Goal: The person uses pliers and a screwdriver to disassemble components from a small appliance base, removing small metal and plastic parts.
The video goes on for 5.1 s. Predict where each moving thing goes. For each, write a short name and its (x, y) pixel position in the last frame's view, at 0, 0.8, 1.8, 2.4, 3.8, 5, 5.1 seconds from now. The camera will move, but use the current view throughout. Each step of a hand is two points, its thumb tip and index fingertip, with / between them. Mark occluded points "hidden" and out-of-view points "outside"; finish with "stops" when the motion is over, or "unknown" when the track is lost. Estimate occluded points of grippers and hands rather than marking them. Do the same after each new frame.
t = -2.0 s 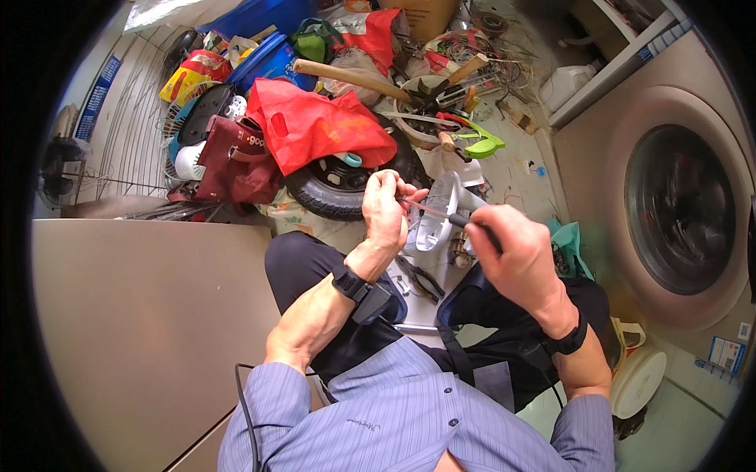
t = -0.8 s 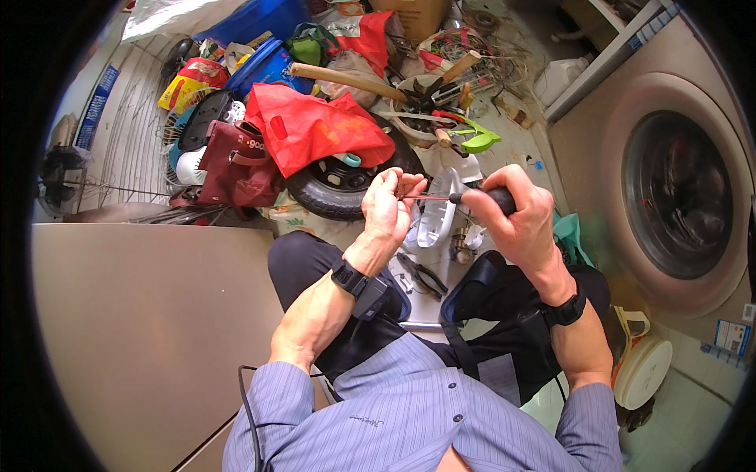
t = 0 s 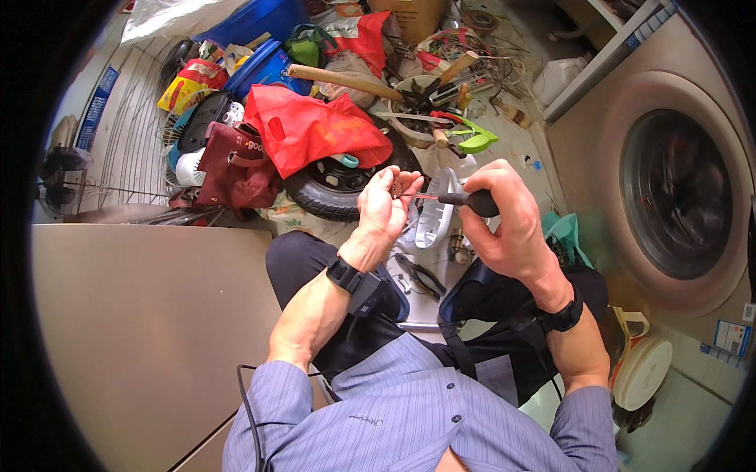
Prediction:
black-handled screwdriver: (456, 199) (442, 206) (455, 191) (499, 194) (495, 248) stops
small copper-brown component: (397, 189) (394, 188) (397, 185) (408, 194) (446, 196) stops
left hand: (386, 168)/(396, 170) (384, 167)/(396, 168) (387, 163)/(399, 164) (392, 163)/(407, 169) (439, 192)/(446, 189) (439, 194)/(440, 189) (439, 193)/(439, 188)
right hand: (462, 201)/(474, 193) (463, 217)/(450, 192) (478, 202)/(475, 164) (485, 190)/(485, 179) (448, 207)/(449, 216) (466, 186)/(464, 199) (470, 183)/(468, 196)

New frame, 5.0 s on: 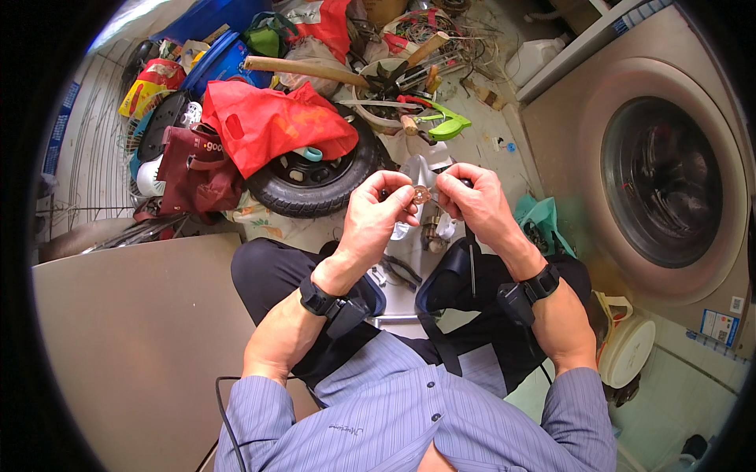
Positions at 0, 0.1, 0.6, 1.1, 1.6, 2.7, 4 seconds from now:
black-handled screwdriver: (470, 240) (472, 239) (474, 242) (474, 243) (476, 244) (486, 247) hidden
small copper-brown component: (422, 194) (421, 194) (423, 200) (424, 206) (429, 203) (439, 205) (441, 197)
left hand: (411, 189)/(411, 183) (411, 187)/(411, 181) (409, 189)/(414, 187) (409, 194)/(412, 192) (414, 198)/(422, 203) (426, 201)/(434, 208) (429, 193)/(434, 198)
right hand: (440, 178)/(438, 192) (444, 175)/(442, 189) (433, 189)/(434, 203) (436, 195)/(434, 208) (439, 193)/(438, 205) (447, 199)/(447, 211) (452, 186)/(449, 200)

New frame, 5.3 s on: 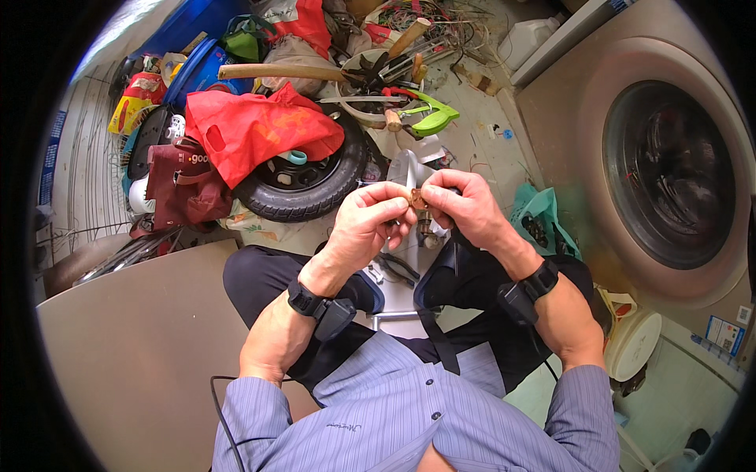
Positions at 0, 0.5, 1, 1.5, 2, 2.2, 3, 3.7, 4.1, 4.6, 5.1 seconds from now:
black-handled screwdriver: (455, 241) (455, 243) (460, 247) (449, 196) (443, 196) (442, 196) (443, 198) (434, 235) (434, 249) (439, 203) (457, 207)
small copper-brown component: (417, 199) (414, 203) (414, 202) (413, 200) (410, 194) (410, 194) (410, 194) (410, 188) (401, 184) (380, 175) (374, 179)
left hand: (400, 199)/(408, 198) (398, 200)/(407, 202) (400, 198)/(407, 200) (400, 198)/(409, 197) (400, 196)/(406, 192) (399, 197)/(407, 192) (403, 197)/(409, 191) (407, 195)/(412, 190) (402, 195)/(406, 192) (373, 179)/(381, 180) (369, 182)/(375, 183)
right hand: (426, 189)/(427, 201) (423, 193)/(422, 205) (422, 193)/(422, 203) (424, 189)/(426, 195) (420, 191)/(426, 194) (420, 191)/(426, 194) (422, 189)/(423, 195) (420, 180)/(417, 195) (411, 185)/(409, 197) (437, 187)/(440, 187) (457, 212)/(459, 210)

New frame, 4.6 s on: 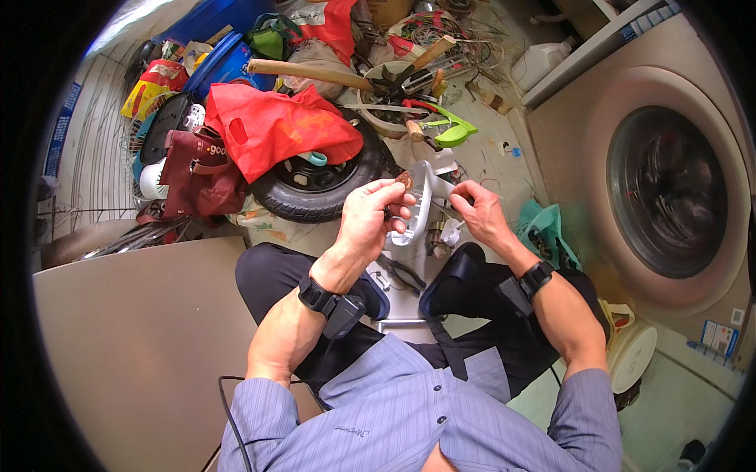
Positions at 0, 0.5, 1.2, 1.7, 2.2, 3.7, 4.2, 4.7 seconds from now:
black-handled screwdriver: (454, 212) (465, 219) (479, 219) (479, 219) (479, 219) (479, 219) (479, 219) hidden
small copper-brown component: (404, 181) (397, 184) (384, 169) (388, 164) (392, 174) (402, 165) (380, 167) (408, 181)
red-handled needle-nose pliers: (415, 106) (415, 106) (415, 106) (414, 107) (406, 100) (449, 75) (416, 159) (422, 202)
left hand: (397, 184)/(404, 186) (392, 187)/(397, 188) (378, 169)/(382, 175) (384, 166)/(389, 170) (388, 175)/(391, 180) (395, 165)/(401, 169) (372, 163)/(392, 145) (396, 179)/(402, 182)
right hand: (452, 197)/(455, 197) (465, 224)/(467, 222) (450, 111)/(451, 111) (432, 111)/(438, 111) (420, 93)/(431, 96) (478, 74)/(487, 79) (463, 162)/(460, 170) (436, 208)/(411, 213)

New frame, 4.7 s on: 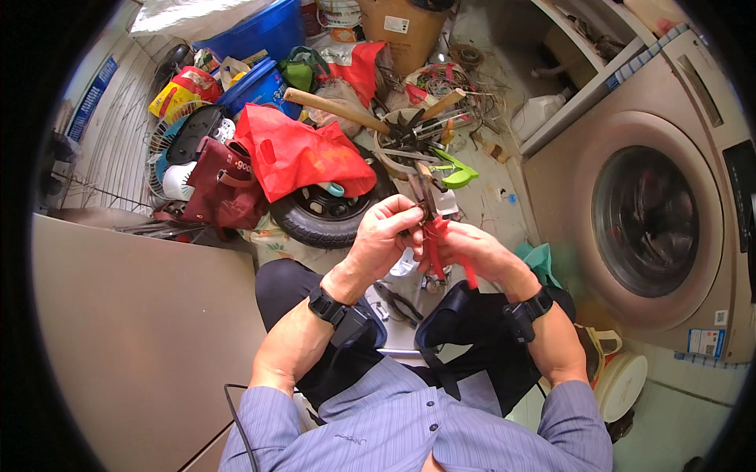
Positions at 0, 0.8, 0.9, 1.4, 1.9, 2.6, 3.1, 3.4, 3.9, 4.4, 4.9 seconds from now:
small copper-brown component: (422, 211) (398, 199) (398, 201) (397, 197) (397, 195) (406, 205) (404, 214) (409, 211) (402, 209) (404, 212) (371, 187)
red-handled needle-nose pliers: (435, 227) (432, 238) (429, 241) (428, 241) (448, 223) (453, 227) (457, 231) (455, 228) (445, 225) (447, 223) (452, 240)
left hand: (412, 209)/(417, 211) (392, 204)/(400, 201) (393, 203)/(401, 200) (394, 202)/(401, 199) (392, 198)/(399, 197) (397, 208)/(404, 202) (402, 211)/(408, 208) (403, 209)/(406, 208) (397, 207)/(401, 208) (396, 209)/(401, 209) (364, 189)/(371, 182)
right hand: (445, 233)/(422, 239) (433, 254)/(426, 257) (429, 259)/(421, 263) (429, 258)/(423, 272) (442, 238)/(441, 248) (456, 240)/(457, 232) (461, 244)/(462, 233) (456, 239)/(461, 231) (450, 234)/(453, 229) (443, 238)/(449, 240) (450, 257)/(452, 261)

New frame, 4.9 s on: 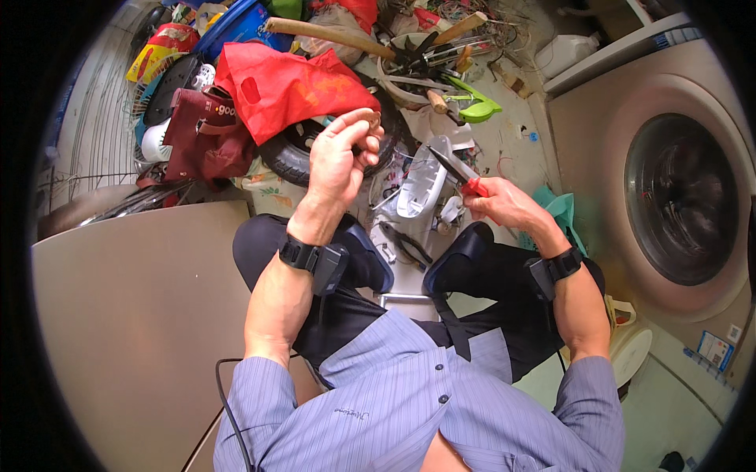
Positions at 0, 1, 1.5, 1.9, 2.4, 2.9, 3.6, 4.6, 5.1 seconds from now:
small copper-brown component: (373, 120) (424, 153) (439, 163) (455, 174) (473, 181) (474, 184) (466, 188) (456, 188) (454, 191)
red-handled needle-nose pliers: (470, 184) (517, 201) (544, 199) (540, 196) (540, 200) (509, 169) (492, 164) (484, 164) (483, 165)
left hand: (365, 123)/(373, 114) (416, 147)/(422, 140) (427, 155)/(435, 149) (449, 167)/(457, 163) (471, 174)/(479, 173) (466, 173)/(470, 174) (449, 184)/(462, 188) (445, 187)/(453, 193) (449, 193)/(455, 197)
right hand: (466, 202)/(468, 207) (512, 215)/(513, 222) (538, 211)/(536, 216) (542, 214)/(541, 218) (539, 214)/(535, 220) (499, 185)/(496, 193) (479, 183)/(475, 193) (470, 191)/(467, 201) (466, 193)/(463, 202)

